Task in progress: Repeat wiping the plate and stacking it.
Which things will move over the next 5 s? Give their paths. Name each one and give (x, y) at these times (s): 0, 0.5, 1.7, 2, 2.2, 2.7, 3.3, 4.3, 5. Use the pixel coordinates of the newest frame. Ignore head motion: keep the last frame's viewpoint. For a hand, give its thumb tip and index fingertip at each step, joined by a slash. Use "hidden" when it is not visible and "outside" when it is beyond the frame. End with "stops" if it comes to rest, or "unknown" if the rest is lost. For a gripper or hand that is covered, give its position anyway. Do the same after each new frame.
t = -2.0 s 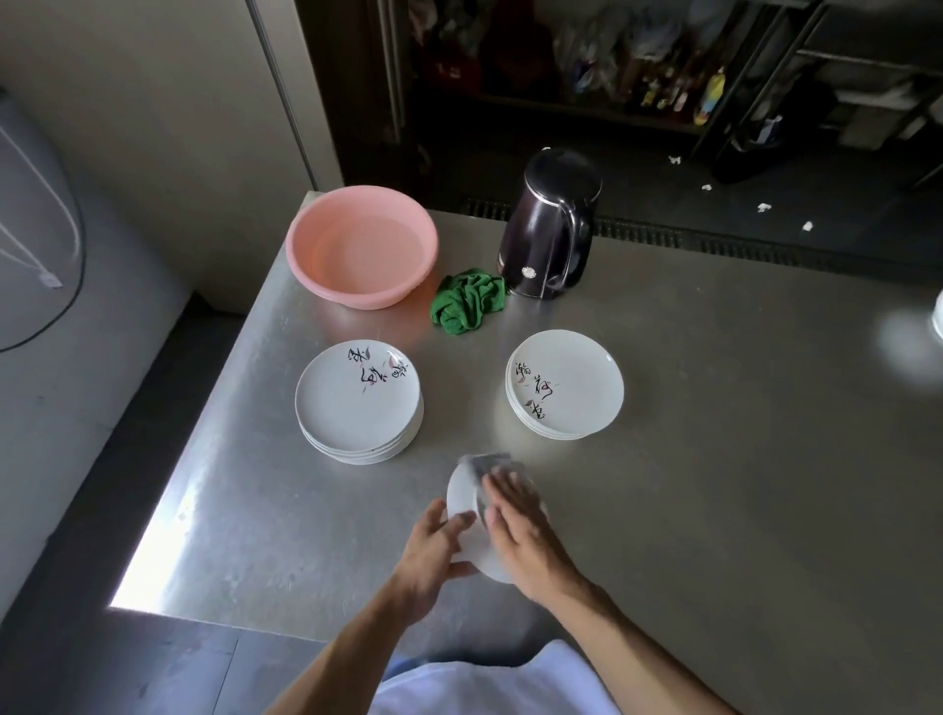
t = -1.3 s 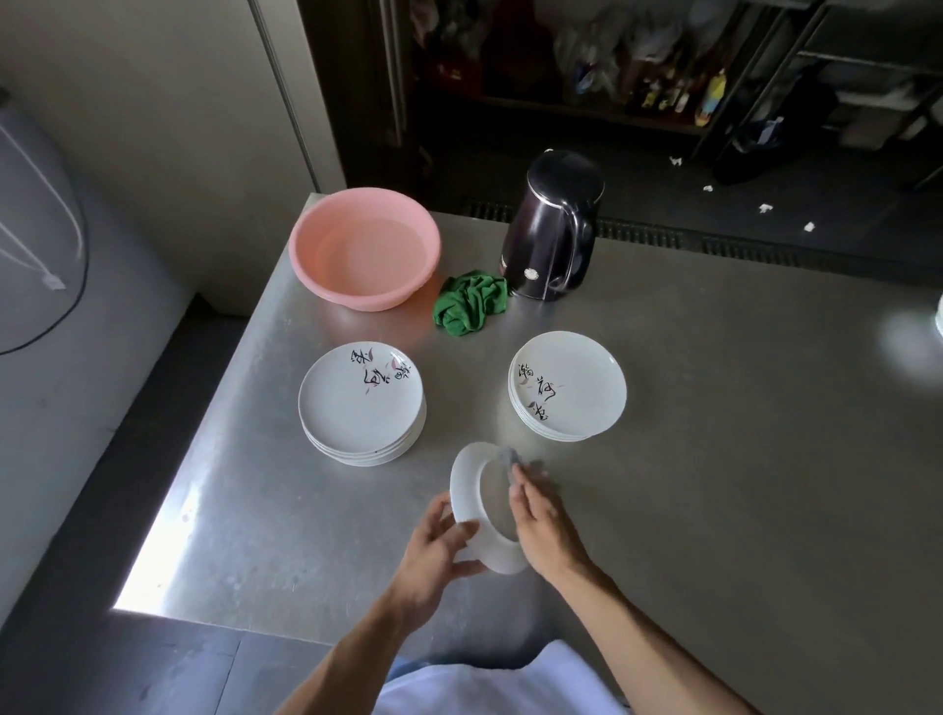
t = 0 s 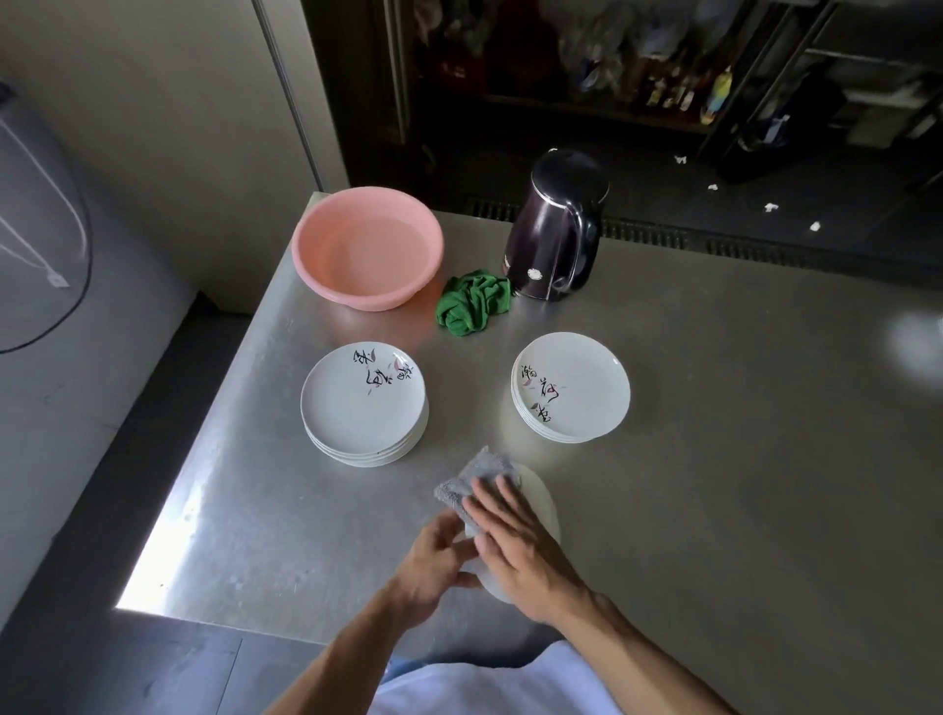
white plate with calligraphy: (519, 531) (504, 541) (513, 524) (524, 532) (507, 503) (504, 512) (489, 446) (574, 383) (573, 385)
grey cloth: (476, 482) (519, 469) (586, 503) (529, 489) (497, 499) (534, 483) (579, 512) (567, 524) (447, 440)
left hand: (490, 535)/(495, 512) (484, 534)/(490, 517) (452, 507)/(468, 498) (470, 505)/(483, 494) (451, 489)/(467, 477) (450, 488)/(465, 474) (428, 438)/(434, 420) (532, 381)/(515, 372) (357, 396)/(342, 366)
right hand: (482, 528)/(473, 490) (512, 496)/(511, 469) (574, 485)/(566, 505) (501, 521)/(507, 482) (496, 553)/(486, 510) (516, 526)/(514, 483) (584, 489)/(569, 489) (577, 504)/(575, 522) (445, 437)/(442, 412)

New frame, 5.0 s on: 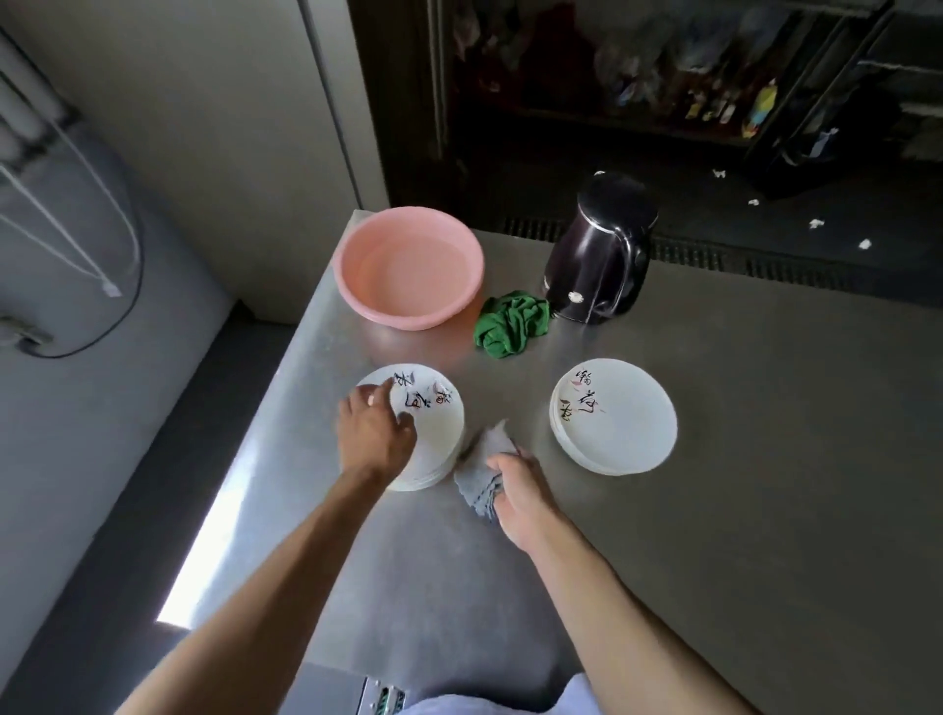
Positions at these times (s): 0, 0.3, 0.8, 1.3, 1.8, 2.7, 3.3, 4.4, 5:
white plate with calligraphy: (410, 420) (402, 422) (425, 428) (548, 538) (562, 564) (555, 579) (553, 564) (552, 576) (550, 566)
grey cloth: (485, 469) (465, 459) (481, 480) (592, 516) (586, 545) (578, 526) (558, 522) (560, 524) (503, 524)
left hand: (395, 420)/(381, 388) (350, 432)/(349, 415) (368, 413)/(368, 414) (491, 508)/(508, 482) (506, 539)/(520, 517) (500, 554)/(519, 529) (511, 566)/(503, 556) (513, 569)/(517, 542) (507, 569)/(492, 556)
right hand: (483, 465)/(480, 439) (458, 447)/(453, 420) (486, 421)/(468, 438) (566, 541)/(572, 495) (570, 596)/(570, 546) (557, 564)/(561, 519) (540, 557)/(543, 518) (541, 555)/(544, 511) (512, 561)/(507, 525)

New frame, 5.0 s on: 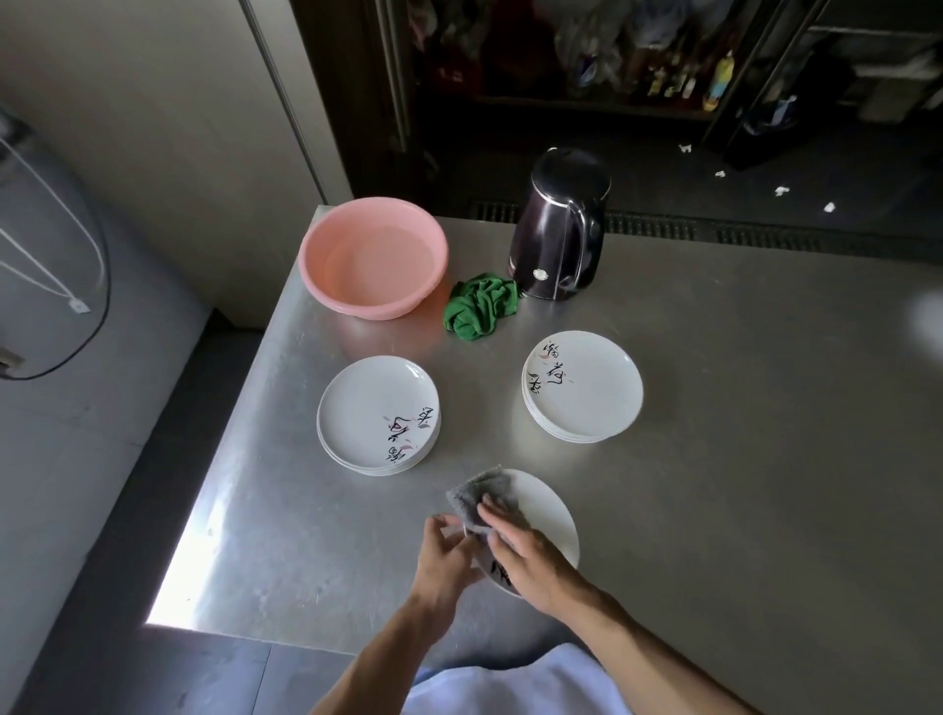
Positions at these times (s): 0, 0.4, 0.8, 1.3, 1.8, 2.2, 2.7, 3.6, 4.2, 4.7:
white plate with calligraphy: (526, 532) (528, 541) (514, 550) (505, 554) (498, 559) (488, 535) (515, 549) (512, 547) (515, 552) (510, 539)
grey cloth: (482, 498) (482, 504) (469, 504) (511, 509) (528, 509) (517, 505) (487, 511) (492, 508) (537, 505) (495, 506)
left hand: (486, 540)/(471, 529) (481, 556)/(495, 528) (477, 552)/(465, 542) (468, 569)/(483, 525) (460, 559)/(466, 526) (459, 554)/(456, 537) (476, 551)/(493, 525) (473, 555)/(489, 516) (473, 543)/(495, 510) (473, 526)/(461, 524)
right hand: (492, 532)/(485, 500) (491, 543)/(481, 505) (479, 536)/(469, 512) (505, 545)/(506, 501) (515, 539)/(518, 496) (503, 531)/(509, 496) (477, 552)/(474, 506) (501, 544)/(489, 498) (521, 540)/(517, 493) (497, 548)/(486, 507)

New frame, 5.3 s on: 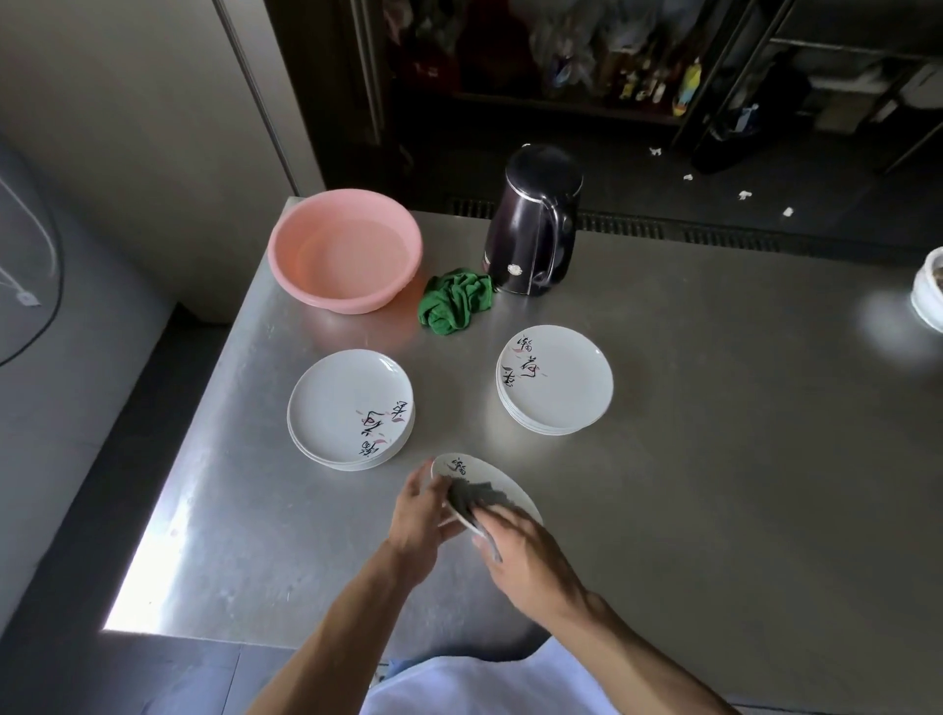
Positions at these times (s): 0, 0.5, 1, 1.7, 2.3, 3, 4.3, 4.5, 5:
white plate with calligraphy: (485, 497) (497, 511) (495, 518) (510, 521) (502, 515) (508, 533) (485, 527) (488, 528) (483, 522)
grey cloth: (479, 504) (572, 484) (514, 499) (477, 469) (542, 468) (455, 480) (467, 475) (504, 463) (464, 458)
left hand: (448, 479)/(455, 467) (449, 500)/(450, 514) (458, 502)/(465, 510) (480, 508)/(493, 497) (480, 504)/(491, 499) (479, 531)/(489, 510) (474, 514)/(476, 495) (475, 527)/(477, 503) (476, 515)/(478, 496)
right hand: (472, 535)/(465, 500) (572, 482)/(561, 487) (506, 549)/(505, 499) (475, 505)/(474, 466) (524, 471)/(532, 453) (463, 526)/(453, 488) (478, 508)/(475, 469) (495, 492)/(506, 460) (476, 495)/(470, 456)

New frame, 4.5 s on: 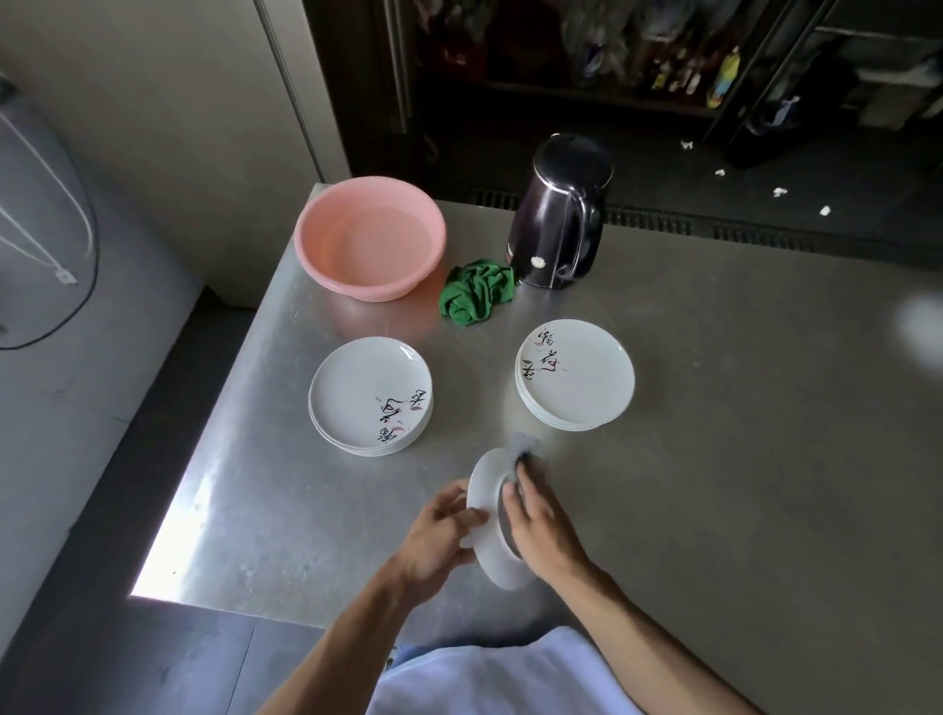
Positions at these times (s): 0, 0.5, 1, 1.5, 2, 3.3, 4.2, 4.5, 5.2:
white plate with calligraphy: (502, 519) (498, 513) (506, 519) (508, 528) (481, 484) (511, 469) (538, 380) (552, 368) (583, 370)
grey cloth: (520, 456) (481, 448) (497, 456) (543, 468) (509, 479) (506, 471) (565, 435) (544, 510) (516, 492)
left hand: (489, 518)/(492, 493) (491, 506)/(493, 486) (490, 515)/(496, 499) (485, 516)/(495, 495) (463, 484)/(458, 469) (448, 472)/(463, 447) (484, 390)/(504, 364) (502, 376)/(512, 349) (490, 376)/(463, 356)
right hand: (511, 483)/(522, 452) (492, 486)/(487, 447) (506, 487)/(501, 452) (522, 481)/(536, 457) (507, 513)/(517, 474) (489, 525)/(475, 487) (556, 483)/(556, 446) (568, 490)/(561, 468) (527, 493)/(515, 483)

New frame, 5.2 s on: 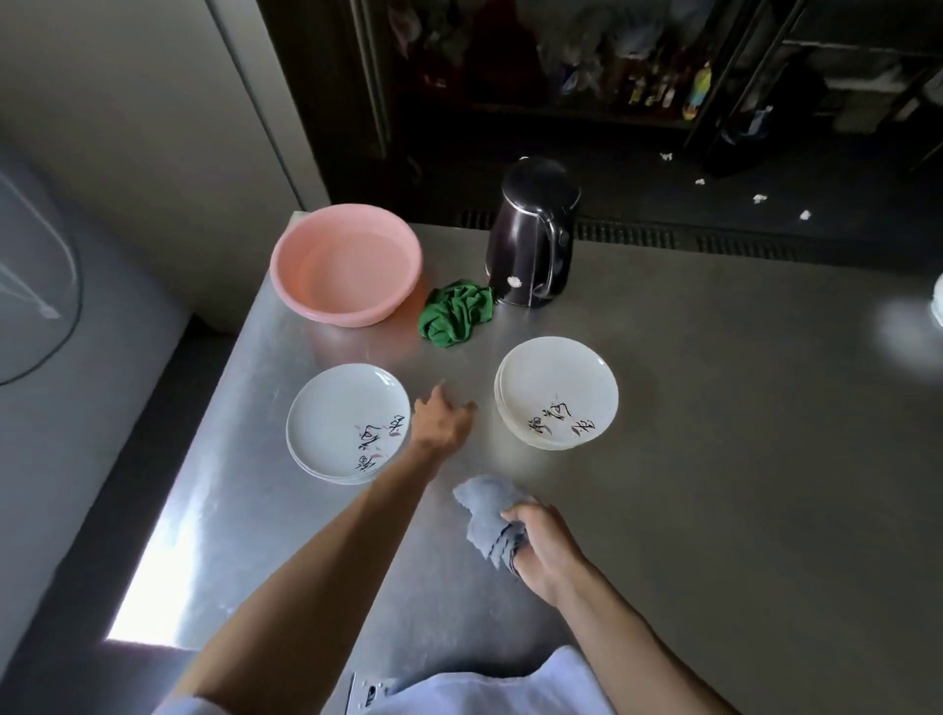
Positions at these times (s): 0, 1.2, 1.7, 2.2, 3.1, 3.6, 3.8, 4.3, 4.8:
white plate with calligraphy: (348, 422) (341, 425) (339, 423) (439, 447) (511, 529) (509, 536) (514, 546) (518, 552) (502, 517)
grey cloth: (492, 517) (403, 464) (401, 468) (481, 443) (529, 530) (500, 540) (544, 509) (539, 511) (522, 503)
left hand: (463, 400)/(437, 380) (284, 450)/(292, 436) (283, 429)/(282, 418) (384, 433)/(391, 417) (457, 501)/(478, 486) (448, 509)/(470, 491) (457, 516)/(478, 500) (462, 521)/(482, 504) (462, 522)/(456, 522)
right hand: (503, 517)/(492, 508) (392, 436)/(387, 428) (390, 447)/(384, 431) (461, 472)/(481, 436) (511, 584)/(512, 532) (498, 597)/(488, 548) (512, 541)/(525, 504) (503, 531)/(521, 501) (493, 513)/(509, 493)

